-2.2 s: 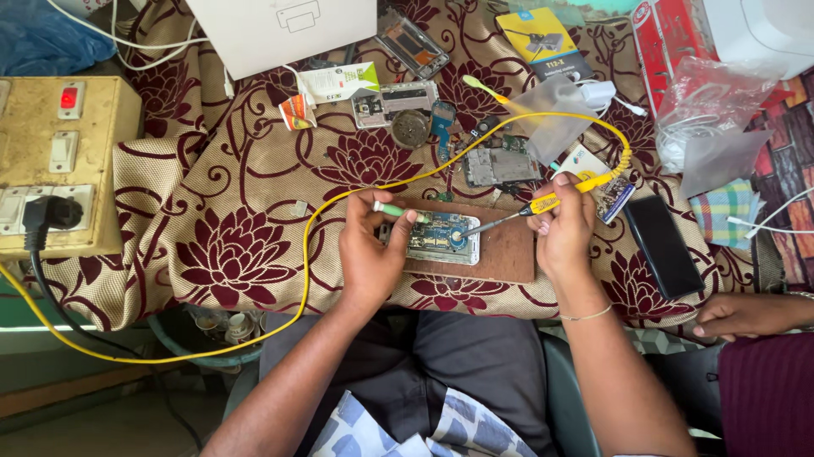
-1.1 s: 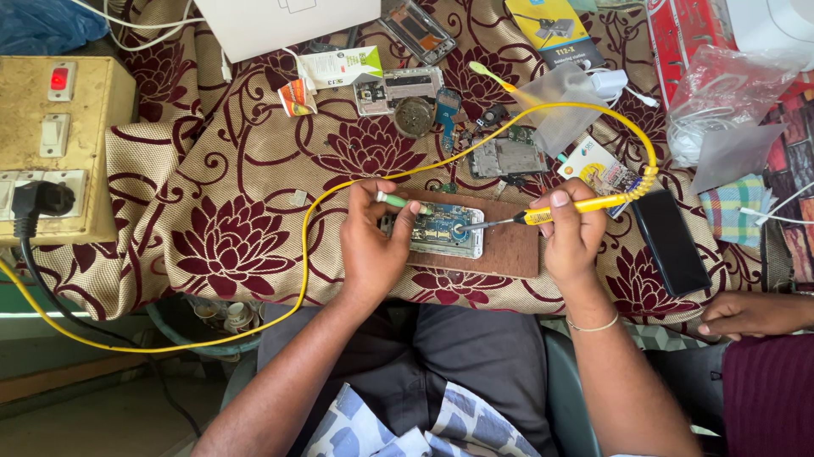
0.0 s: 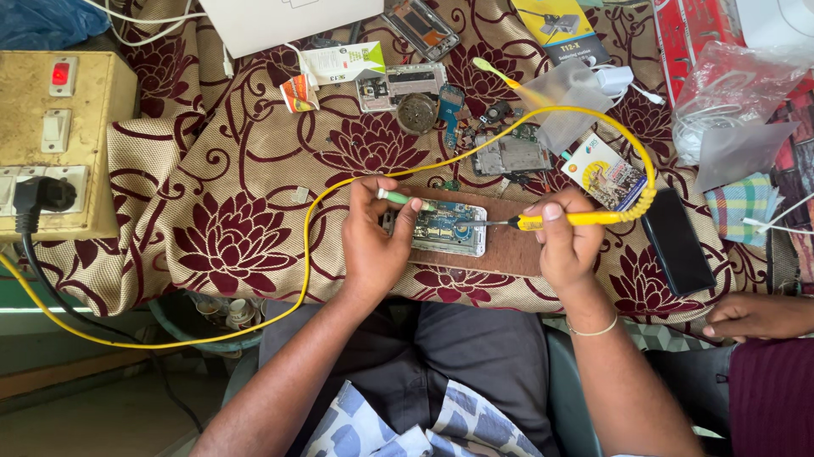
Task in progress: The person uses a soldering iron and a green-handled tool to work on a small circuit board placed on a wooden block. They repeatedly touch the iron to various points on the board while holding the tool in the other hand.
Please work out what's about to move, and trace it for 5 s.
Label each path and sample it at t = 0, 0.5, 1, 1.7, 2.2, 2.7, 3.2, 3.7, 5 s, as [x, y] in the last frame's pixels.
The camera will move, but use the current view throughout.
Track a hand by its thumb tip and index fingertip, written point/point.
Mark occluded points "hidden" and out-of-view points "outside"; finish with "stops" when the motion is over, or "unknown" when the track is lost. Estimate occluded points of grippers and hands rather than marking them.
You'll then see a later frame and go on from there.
right hand: [553, 207]/[540, 217] [541, 221]/[530, 224] [543, 221]/[533, 223] [542, 219]/[531, 223] [546, 214]/[535, 221] [544, 212]/[534, 221] [549, 202]/[538, 216] stops

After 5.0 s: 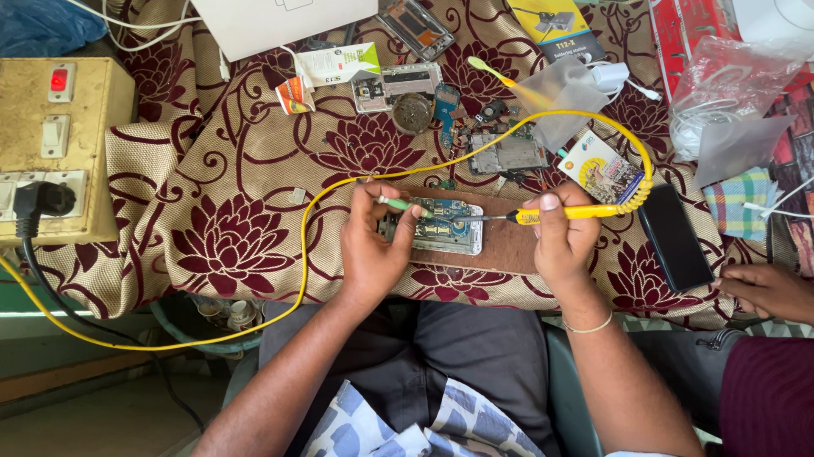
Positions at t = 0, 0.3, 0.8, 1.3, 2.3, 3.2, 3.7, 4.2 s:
yellow soldering iron: [538, 216] [545, 215] [548, 211] [549, 202] [542, 208] [576, 186] stops
green-handled screwdriver: [404, 206] [405, 205] [404, 204] [404, 205] [403, 204] [353, 178] [358, 198] [377, 204]
left hand: [416, 207]/[393, 194] [416, 207]/[392, 194] [416, 206]/[392, 193] [414, 206]/[391, 193] [415, 206]/[391, 193] [341, 173]/[332, 158] [362, 201]/[334, 174] [386, 210]/[357, 180]
right hand: [550, 198]/[536, 212] [559, 195]/[546, 209] [561, 190]/[550, 208] [562, 179]/[555, 196] [554, 185]/[547, 204] [599, 167]/[582, 179] [599, 168]/[572, 179] [605, 166]/[575, 179]

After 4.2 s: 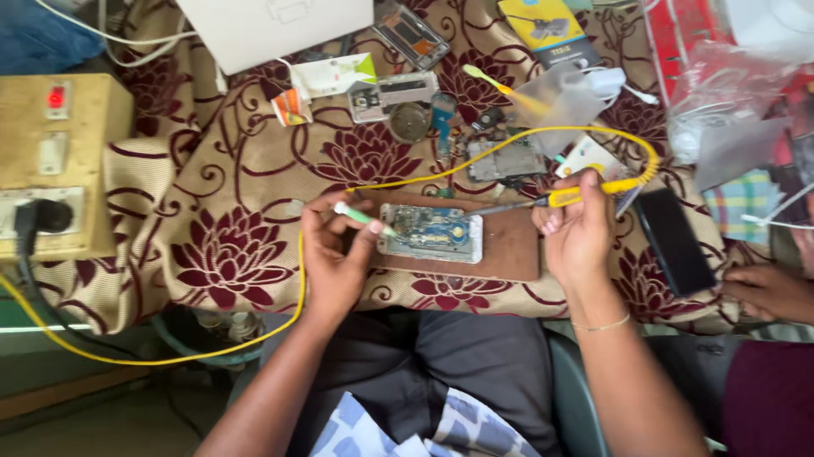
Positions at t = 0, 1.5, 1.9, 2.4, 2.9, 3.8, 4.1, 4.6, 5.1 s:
yellow soldering iron: [567, 196] [520, 230] [517, 234] [514, 234] [514, 228] [537, 203] [506, 216] [521, 234] [520, 240]
green-handled screwdriver: [366, 221] [384, 218] [383, 222] [386, 221] [381, 209] [357, 200] [363, 203] [373, 208] [380, 210]
left hand: [376, 226]/[345, 198] [391, 221]/[367, 204] [388, 228]/[368, 209] [389, 226]/[371, 209] [389, 215]/[365, 197] [365, 205]/[329, 186] [375, 208]/[341, 188] [386, 216]/[357, 190] [394, 218]/[367, 191]
right hand: [593, 179]/[564, 192] [514, 225]/[506, 223] [512, 230]/[504, 227] [511, 230]/[502, 228] [511, 225]/[504, 220] [522, 190]/[510, 174] [490, 209]/[478, 194] [520, 239]/[499, 221] [528, 241]/[503, 231]

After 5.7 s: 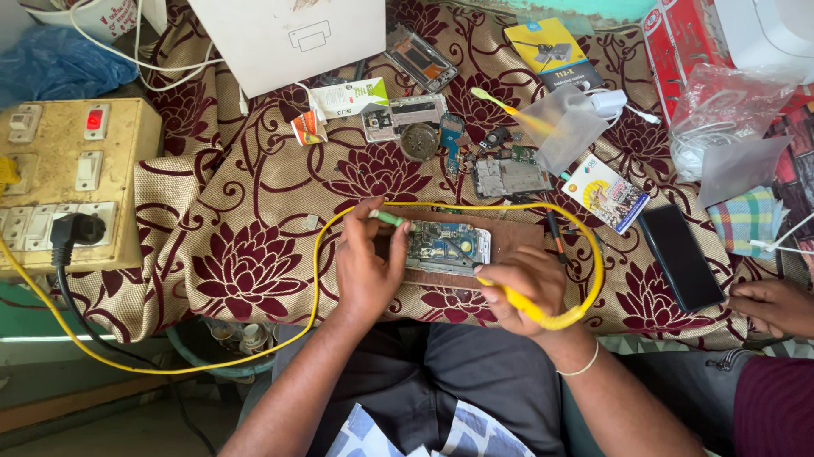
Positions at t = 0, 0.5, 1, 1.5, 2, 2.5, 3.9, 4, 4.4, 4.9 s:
yellow soldering iron: [504, 292] [479, 296] [487, 298] [487, 291] [525, 249] [528, 249] [529, 249] [523, 258] [509, 274] [467, 299]
green-handled screwdriver: [392, 218] [403, 225] [404, 230] [401, 228] [402, 229] [403, 228] [395, 225] stops
left hand: [404, 227]/[377, 203] [415, 234]/[388, 216] [423, 232]/[391, 222] [422, 233]/[388, 219] [422, 232]/[388, 219] [424, 232]/[388, 218] [411, 227]/[386, 217] [409, 227]/[382, 217] stops
right hand: [483, 288]/[484, 271] [461, 301]/[467, 288] [470, 293]/[474, 282] [471, 293]/[479, 273] [523, 250]/[519, 236] [533, 242]/[518, 237] [536, 242]/[519, 242] [524, 251]/[513, 247] [499, 268]/[495, 259] [448, 309]/[457, 289]

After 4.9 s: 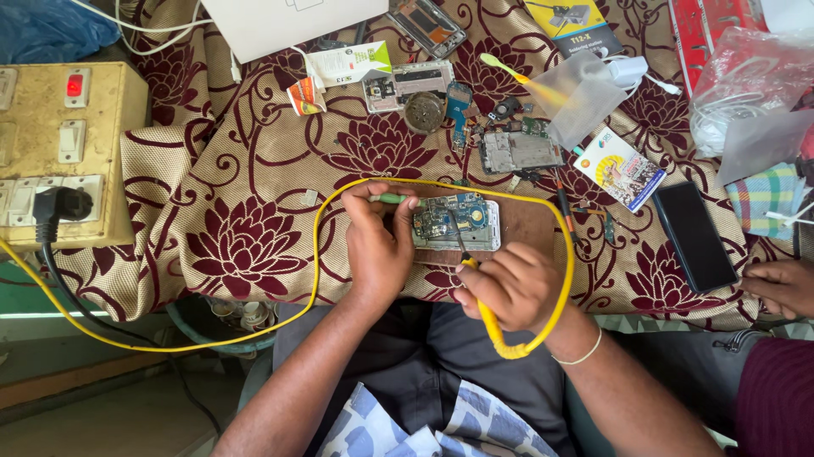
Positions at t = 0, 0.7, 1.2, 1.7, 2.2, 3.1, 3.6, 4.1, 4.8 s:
yellow soldering iron: [474, 277] [461, 278] [530, 250] [542, 222] [541, 222] [546, 219] [526, 222] [509, 235] [493, 257]
green-handled screwdriver: [393, 198] [392, 198] [392, 199] [393, 198] [392, 198] [378, 194] [371, 193] [367, 193] [362, 196]
left hand: [410, 199]/[380, 189] [410, 199]/[380, 189] [411, 199]/[378, 191] [411, 198]/[382, 192] [411, 199]/[381, 190] [392, 193]/[361, 184] [384, 191]/[352, 182] [380, 191]/[349, 183] [372, 193]/[341, 181]
right hand: [455, 287]/[465, 267] [444, 286]/[456, 273] [522, 235]/[518, 233] [557, 210]/[540, 217] [557, 209]/[540, 217] [564, 208]/[546, 214] [538, 211]/[521, 215] [508, 232]/[496, 225] [485, 251]/[480, 246]

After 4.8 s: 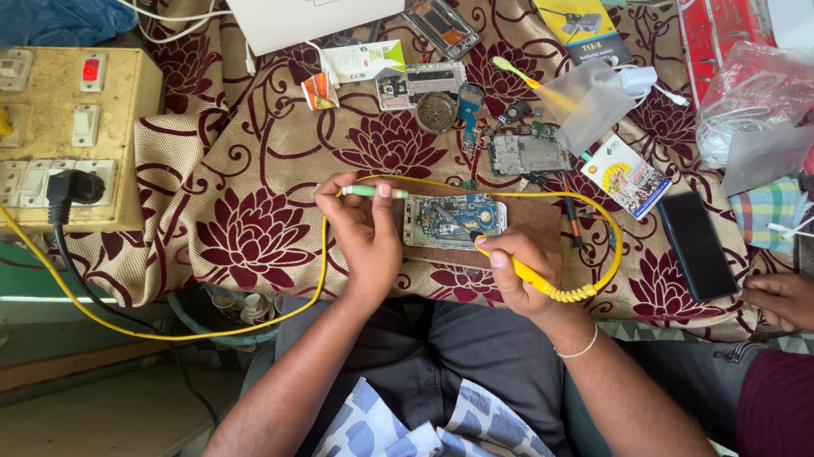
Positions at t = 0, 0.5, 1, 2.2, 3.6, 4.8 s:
yellow soldering iron: [501, 256] [505, 254] [506, 254] [515, 247] [514, 247] [516, 231]
green-handled screwdriver: [373, 192] [382, 208] [395, 216] [397, 220] stops
left hand: [383, 189]/[353, 175] [394, 207]/[372, 190] [410, 219]/[399, 204] stops
right hand: [493, 250]/[489, 245] [501, 247]/[494, 242] [500, 247]/[494, 242] [514, 238]/[502, 237] [513, 238]/[501, 237] [519, 220]/[505, 223]

